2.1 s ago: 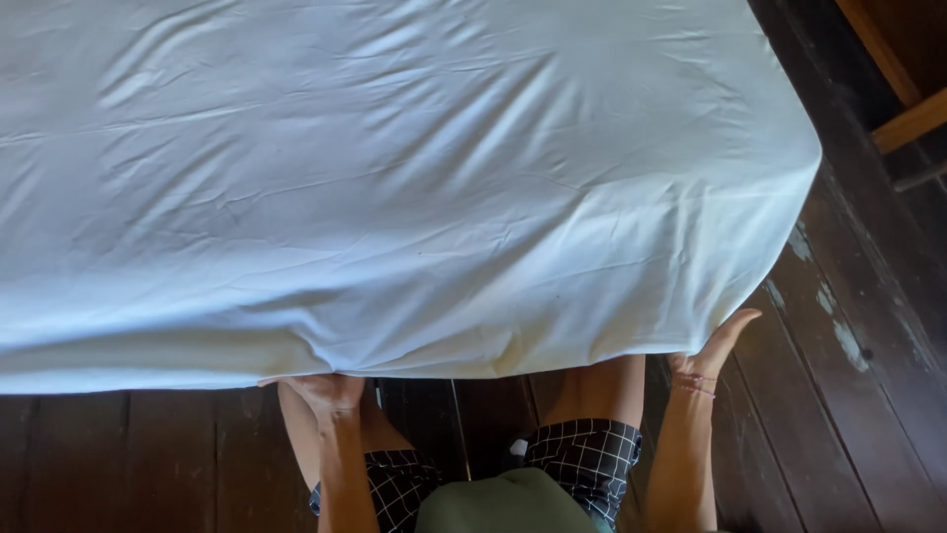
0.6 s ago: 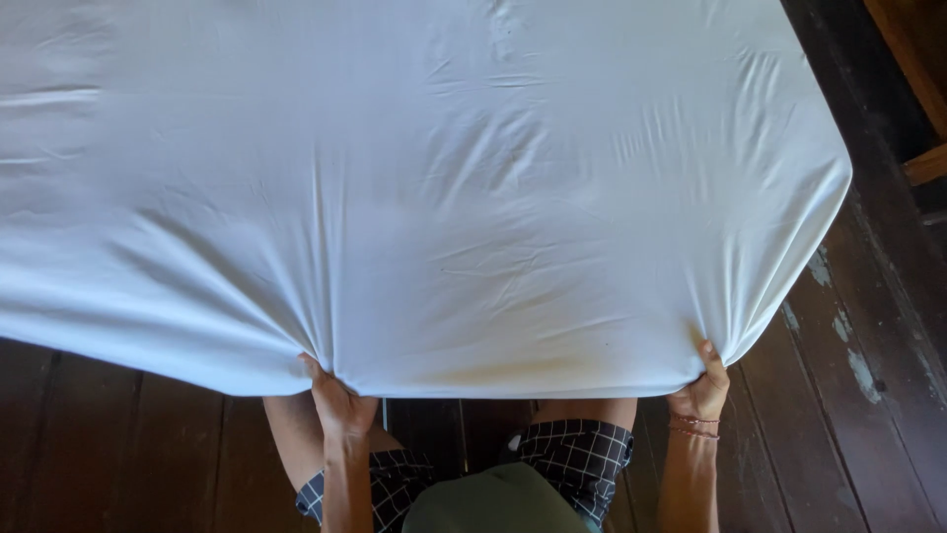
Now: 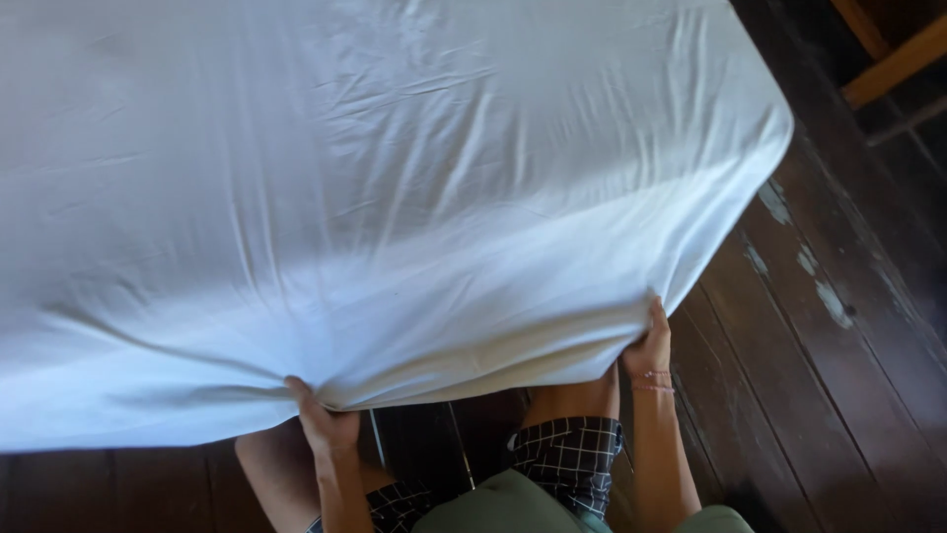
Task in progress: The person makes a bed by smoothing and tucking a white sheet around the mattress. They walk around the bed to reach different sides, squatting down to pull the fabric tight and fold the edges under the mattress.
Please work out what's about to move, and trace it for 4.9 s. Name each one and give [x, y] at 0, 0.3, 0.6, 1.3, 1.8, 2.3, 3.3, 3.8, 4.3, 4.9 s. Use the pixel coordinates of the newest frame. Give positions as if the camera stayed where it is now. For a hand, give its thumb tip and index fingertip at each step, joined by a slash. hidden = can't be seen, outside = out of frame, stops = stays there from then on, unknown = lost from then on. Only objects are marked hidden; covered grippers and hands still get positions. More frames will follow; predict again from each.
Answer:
white bed sheet: [385, 192] [390, 187] [398, 186] [430, 186] [427, 186] [412, 202] [329, 208] [308, 212] [279, 224] [290, 243]
left hand: [291, 376]/[308, 363] [292, 367]/[312, 339] [281, 382]/[310, 321] [375, 328]/[390, 298] [413, 361]/[412, 356] [334, 349]/[352, 325] [257, 424]/[260, 400] outside outside outside
right hand: [652, 294]/[643, 286] [702, 271]/[680, 258] [728, 237]/[702, 227] [781, 218]/[753, 203] [757, 247]/[739, 231] [705, 312]/[692, 309] [368, 354]/[345, 353] [353, 368]/[325, 360] [353, 390]/[333, 374] [366, 390]/[362, 381]

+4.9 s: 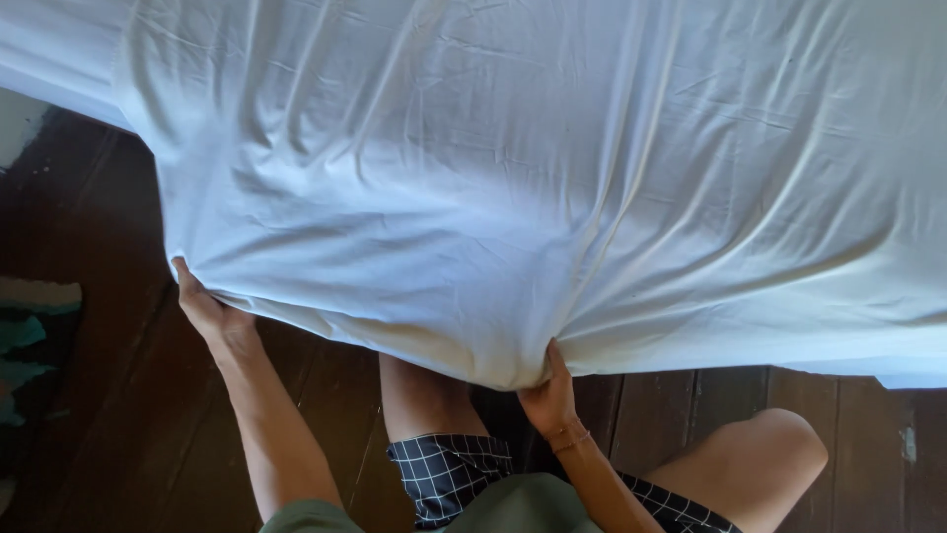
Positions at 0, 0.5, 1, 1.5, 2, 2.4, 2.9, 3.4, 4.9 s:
white bed sheet: [562, 178] outside outside outside outside outside outside outside [394, 28]
left hand: [176, 257]/[194, 230] [273, 312]/[300, 324] [417, 255]/[430, 245] [541, 306]/[546, 305] [606, 403]/[600, 408] [555, 495]/[554, 505] [165, 391]/[189, 397] outside/[4, 146] [104, 95]/[100, 101]
right hand: [550, 339]/[536, 327] [542, 371]/[539, 375] [627, 337]/[621, 339] [659, 333]/[651, 336] outside outside [604, 384]/[593, 382] [263, 67]/[297, 116] [113, 80]/[85, 81]

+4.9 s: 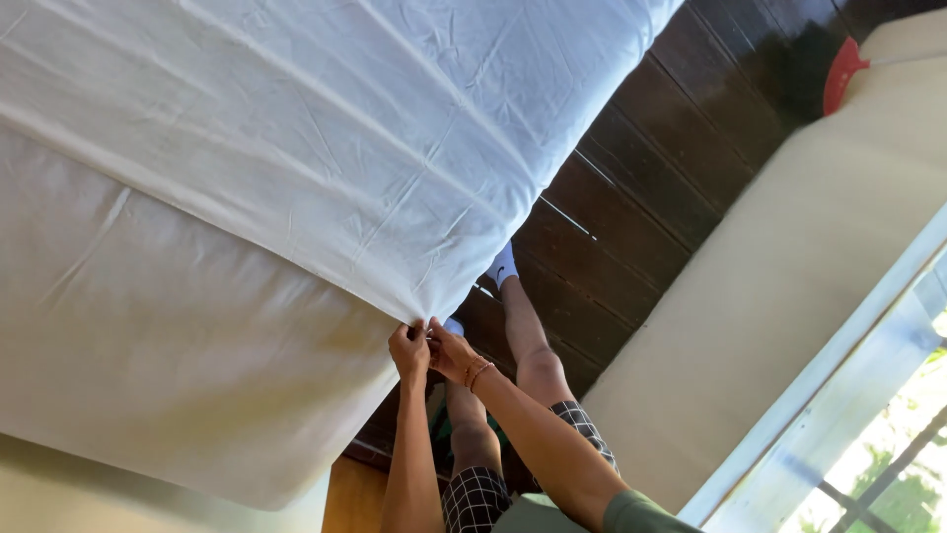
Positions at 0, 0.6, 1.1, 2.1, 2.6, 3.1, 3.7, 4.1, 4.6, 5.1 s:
white bed sheet: [370, 104] [360, 119] [355, 132] [357, 127] [368, 127] [415, 127] [446, 109] [459, 113] [462, 118] [442, 117]
left hand: [417, 327]/[416, 331] [400, 345]/[399, 351] [304, 295]/[306, 303] [288, 278]/[280, 279] [414, 329]/[410, 344] [430, 347]/[431, 348] [431, 351]/[431, 353] [429, 347]/[426, 354] [428, 341]/[427, 347] [425, 347]/[427, 359]
right hand: [431, 315]/[423, 332] [413, 351]/[414, 365] [416, 349]/[419, 364] [415, 349]/[417, 363] [430, 341]/[433, 341] [456, 346]/[457, 349] [491, 260]/[494, 266] [503, 254]/[506, 260] [493, 264]/[505, 254] [403, 318]/[413, 278]

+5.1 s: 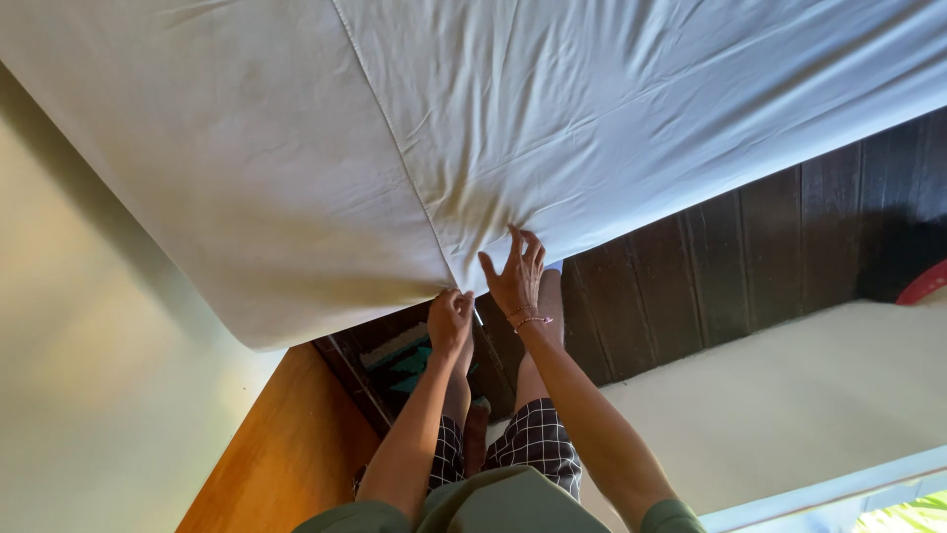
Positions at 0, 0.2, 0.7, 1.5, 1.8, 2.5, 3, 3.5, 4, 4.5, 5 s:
white bed sheet: [621, 96] [620, 91] [683, 92] [699, 99] [680, 106] [646, 134] [645, 135] [649, 132] [649, 130] [654, 124] [677, 98]
left hand: [473, 293]/[466, 304] [488, 310]/[490, 315] [568, 319]/[557, 323] [523, 214]/[517, 223] [516, 219]/[513, 229] [517, 221]/[514, 230] [533, 228]/[523, 229] [541, 233]/[530, 233] [546, 245]/[533, 243] [548, 250]/[535, 245] [535, 227]/[530, 240]
right hand: [479, 256]/[508, 227] [444, 273]/[493, 226] [561, 205]/[555, 216] [598, 227]/[593, 230] [580, 236]/[576, 242] [610, 270]/[608, 261] [560, 221]/[575, 213] [586, 214]/[590, 209] [604, 225]/[607, 232] [640, 249]/[644, 243] [540, 158]/[559, 123]

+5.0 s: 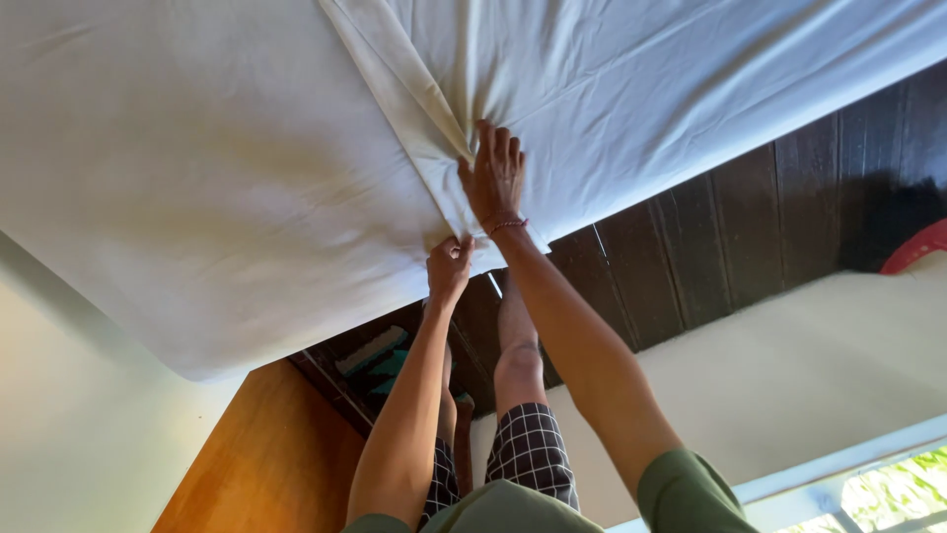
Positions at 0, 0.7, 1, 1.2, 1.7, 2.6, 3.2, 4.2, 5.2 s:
white bed sheet: [607, 89] [622, 85] [609, 97] [612, 102] [601, 119] outside stops
left hand: [471, 235]/[470, 247] [475, 238]/[471, 248] [479, 246]/[471, 252] [482, 252]/[472, 252] [487, 267]/[474, 258] [458, 300]/[450, 293] [628, 342]/[614, 324] outside outside
right hand: [464, 164]/[477, 127] [493, 158]/[499, 143] [518, 204]/[520, 201] [524, 228]/[525, 220] [542, 250]/[547, 245] [573, 293]/[567, 290] [687, 393]/[678, 386] [920, 329]/[893, 326] outside

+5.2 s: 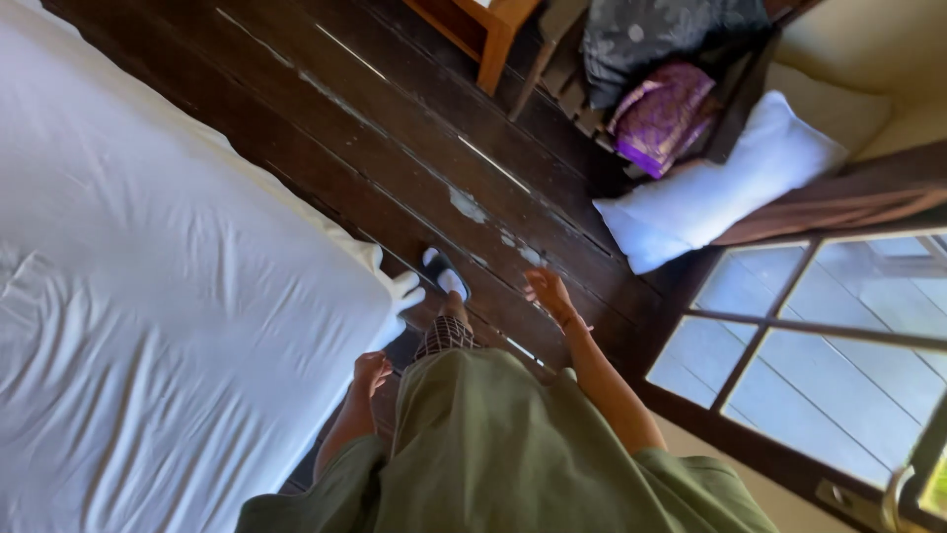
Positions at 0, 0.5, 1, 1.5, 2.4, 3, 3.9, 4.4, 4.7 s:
left hand: [385, 347]/[381, 347] [357, 138]/[359, 144] [294, 124]/[296, 135] [226, 28]/[235, 43] outside outside outside outside outside
right hand: [530, 272]/[526, 269] [540, 194]/[541, 198] outside outside outside outside outside outside outside

